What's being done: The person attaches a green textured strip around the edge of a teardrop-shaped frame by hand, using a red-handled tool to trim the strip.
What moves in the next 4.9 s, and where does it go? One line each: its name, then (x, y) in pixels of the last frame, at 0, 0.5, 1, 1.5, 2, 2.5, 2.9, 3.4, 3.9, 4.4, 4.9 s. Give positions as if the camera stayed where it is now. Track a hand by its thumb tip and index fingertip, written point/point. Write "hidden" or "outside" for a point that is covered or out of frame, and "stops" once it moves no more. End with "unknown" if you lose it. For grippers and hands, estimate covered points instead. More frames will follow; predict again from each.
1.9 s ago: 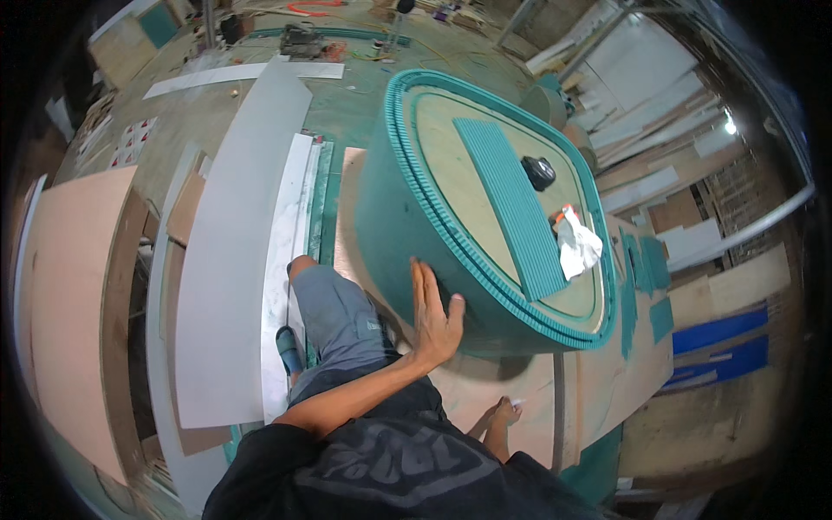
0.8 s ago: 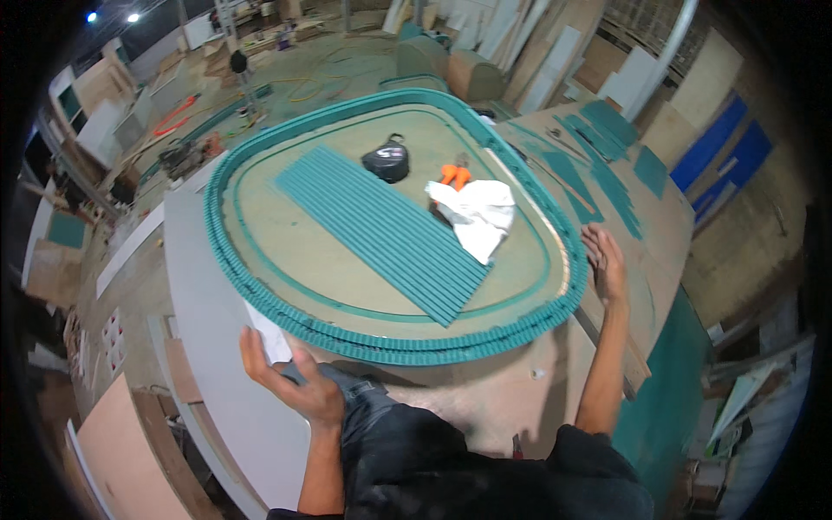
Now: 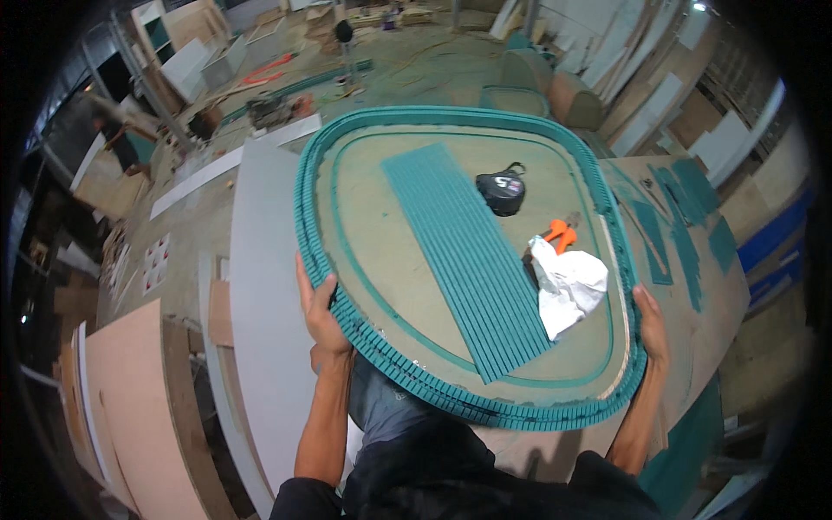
large teal rounded frame: (468, 266) (459, 249) (417, 249) (410, 240) (374, 239) (372, 241) (377, 272) (464, 277) (491, 298) (483, 304) (446, 301)
narrow green ribbed strip: hidden (685, 271) (685, 271) (685, 271) (685, 271) (677, 276) (668, 284) (668, 301) (667, 320) (682, 312) (696, 335)
left hand: (330, 276)/(312, 245) (291, 203)/(304, 188) (272, 233)/(284, 239) (294, 225)/(289, 226) (261, 224)/(255, 220) (224, 255)/(224, 245) (229, 297)/(230, 279) (326, 276)/(306, 269) (329, 271)/(314, 274) (334, 276)/(315, 278) (349, 274)/(319, 271)
right hand: (637, 290)/(628, 282) (611, 305)/(600, 289) (650, 333)/(648, 332) (665, 332)/(677, 334) (683, 310)/(696, 312) (679, 310)/(686, 311) (664, 318)/(675, 316) (649, 333)/(654, 335) (675, 339)/(669, 345) (696, 331)/(685, 340) (741, 334)/(724, 343)

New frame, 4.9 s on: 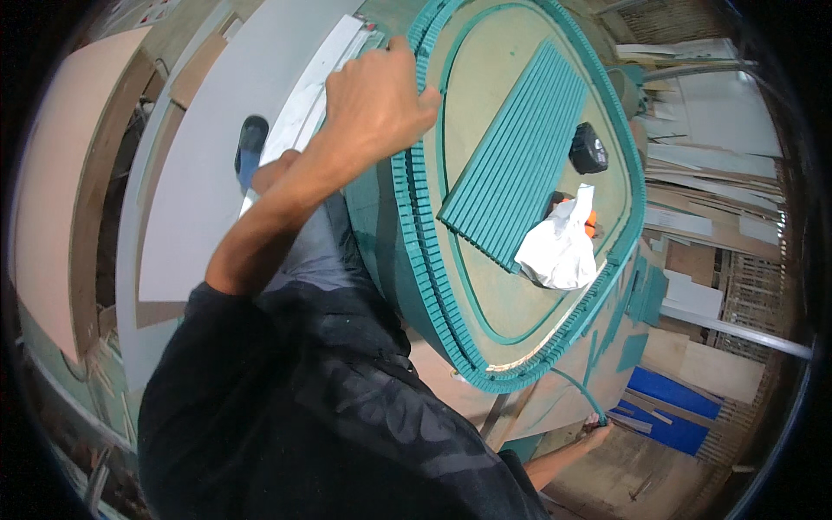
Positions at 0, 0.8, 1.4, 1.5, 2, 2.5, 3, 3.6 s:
large teal rounded frame: (501, 195) (502, 158) stops
narrow green ribbed strip: (581, 389) (641, 454) (643, 316) (636, 323) (605, 277) (233, 199) (118, 157) (249, 215)
left hand: (425, 92)/(391, 66) (399, 239)/(404, 258) (428, 299)/(474, 263) (428, 299)/(470, 272) (381, 230)/(402, 201) (74, 153)/(103, 128) (63, 141)/(103, 111) (251, 227)/(267, 182)

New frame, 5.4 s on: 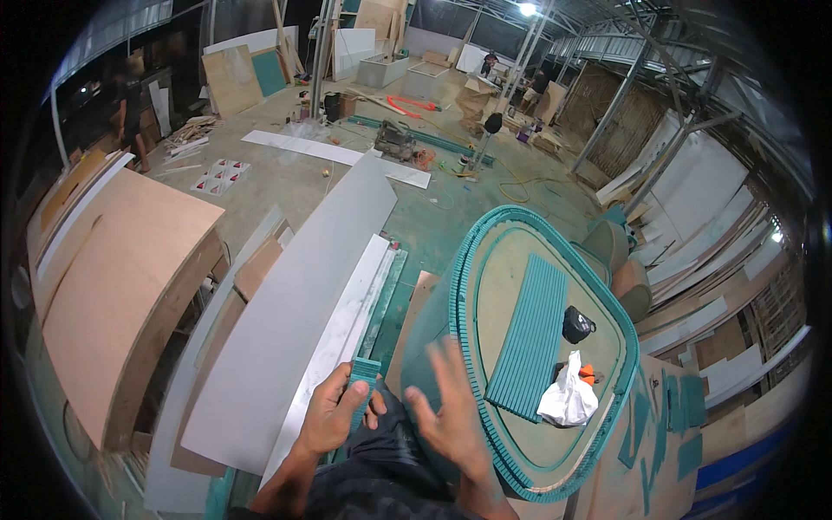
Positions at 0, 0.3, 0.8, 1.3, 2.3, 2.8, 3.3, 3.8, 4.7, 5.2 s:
narrow green ribbed strip: (355, 396) (360, 402) (383, 418) (395, 422) (394, 424) (334, 374) (254, 358) (284, 369) outside outside
left hand: (363, 380)/(377, 377) (365, 396)/(378, 391) (387, 429)/(391, 427) (397, 436)/(401, 430) (400, 433)/(396, 439) (332, 373)/(343, 390) (250, 330)/(267, 354) (297, 363)/(292, 375) outside outside
right hand: (419, 386)/(436, 349) (382, 412)/(387, 383) (387, 416)/(390, 406) (394, 421)/(399, 410) (421, 401)/(425, 396) (475, 415)/(476, 409) (486, 405)/(503, 399) (432, 389)/(478, 388) outside outside

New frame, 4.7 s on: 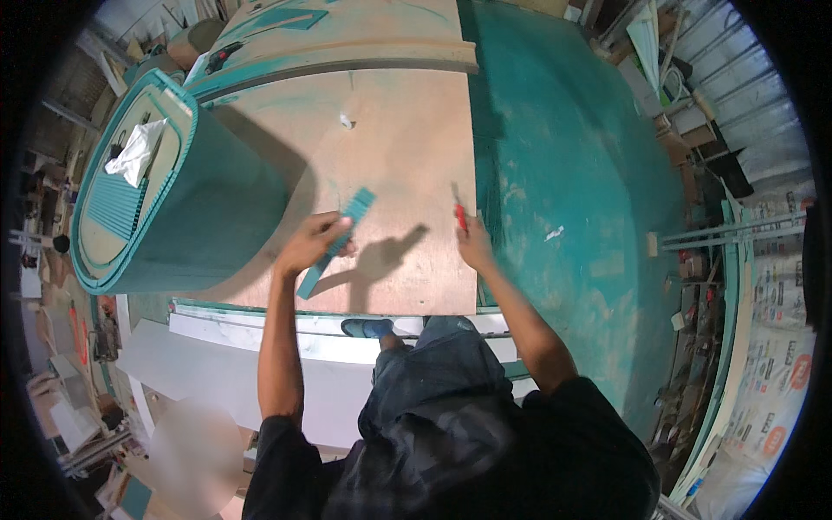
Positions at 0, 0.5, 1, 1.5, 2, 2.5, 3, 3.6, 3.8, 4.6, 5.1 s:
narrow green ribbed strip: (335, 243) (400, 261) (411, 261) (408, 266) (407, 266) (406, 267) (408, 266) (405, 267) (404, 268) (393, 259) (273, 294)
red-handled utility knife: (460, 214) (513, 300) (497, 285) (484, 285) (479, 282) (477, 281) (475, 279) (471, 285) (477, 297) (493, 224) (416, 215)
left hand: (346, 219)/(347, 239) (462, 250)/(445, 247) (462, 262)/(460, 249) (464, 266)/(461, 260) (466, 267)/(464, 262) (466, 268)/(466, 263) (465, 268)/(464, 263) (464, 267)/(461, 263) (464, 266)/(460, 261) (482, 252)/(478, 233) (268, 248)/(241, 233)
right hand: (457, 229)/(462, 222) (505, 311)/(506, 307) (489, 297)/(489, 298) (475, 299)/(480, 298) (474, 294)/(478, 292) (474, 291)/(475, 290) (471, 286)/(472, 286) (469, 295)/(469, 291) (475, 304)/(475, 302) (484, 231)/(488, 225) (420, 221)/(410, 206)

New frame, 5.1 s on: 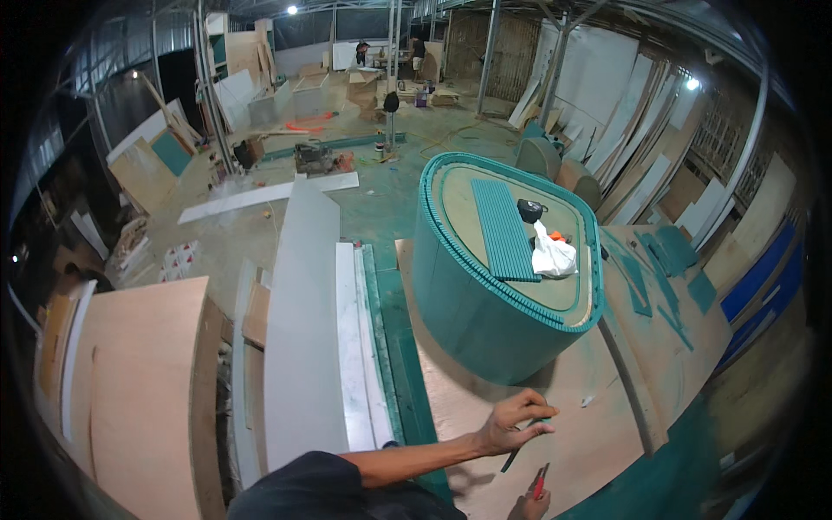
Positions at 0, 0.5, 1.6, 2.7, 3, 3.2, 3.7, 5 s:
narrow green ribbed strip: (517, 446) hidden (537, 290) (601, 293) (602, 290) (601, 297) (600, 297) (594, 284)
red-handled utility knife: (539, 485) hidden (550, 467) stops
left hand: (552, 437)/(557, 414) (524, 293)/(499, 264) (455, 227)/(450, 228) (579, 328)/(577, 322) (582, 325)/(577, 321) (577, 335)/(569, 334) (577, 332)/(573, 330) (574, 323)/(569, 315)
right hand: (535, 489)/(543, 478) (535, 424)/(537, 406) (607, 322)/(595, 302) (608, 261)/(599, 249) (602, 251)/(603, 241) (595, 251)/(599, 240) (594, 247)/(599, 235) (589, 238)/(591, 224)

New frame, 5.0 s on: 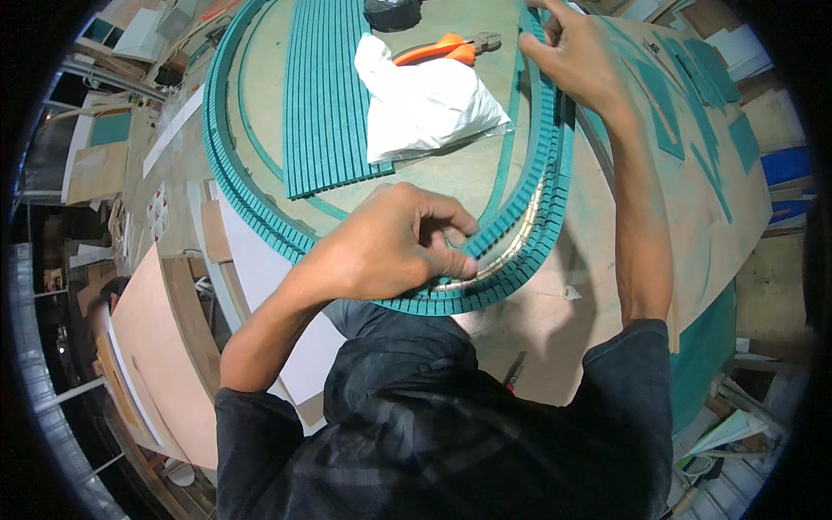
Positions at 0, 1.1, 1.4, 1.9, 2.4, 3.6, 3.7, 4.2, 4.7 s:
narrow green ribbed strip: (537, 156) (539, 180) (547, 178) (544, 179) (538, 141) (516, 154) (517, 152) (518, 154) (527, 153)
left hand: (465, 272)/(468, 238) (460, 278)/(463, 261) (458, 288)/(454, 266) (446, 292)/(453, 265) (425, 307)/(438, 273) (414, 299)/(421, 273) (420, 308)/(426, 273) (430, 319)/(435, 282) (437, 295)/(437, 281)
right hand: (527, 39)/(530, 8) (534, 67)/(546, 26) (538, 62)/(547, 21) (538, 56)/(547, 27) (500, 205)/(493, 166) (459, 283)/(479, 264) (458, 289)/(472, 270) (479, 286)/(470, 269) (483, 285)/(473, 270)

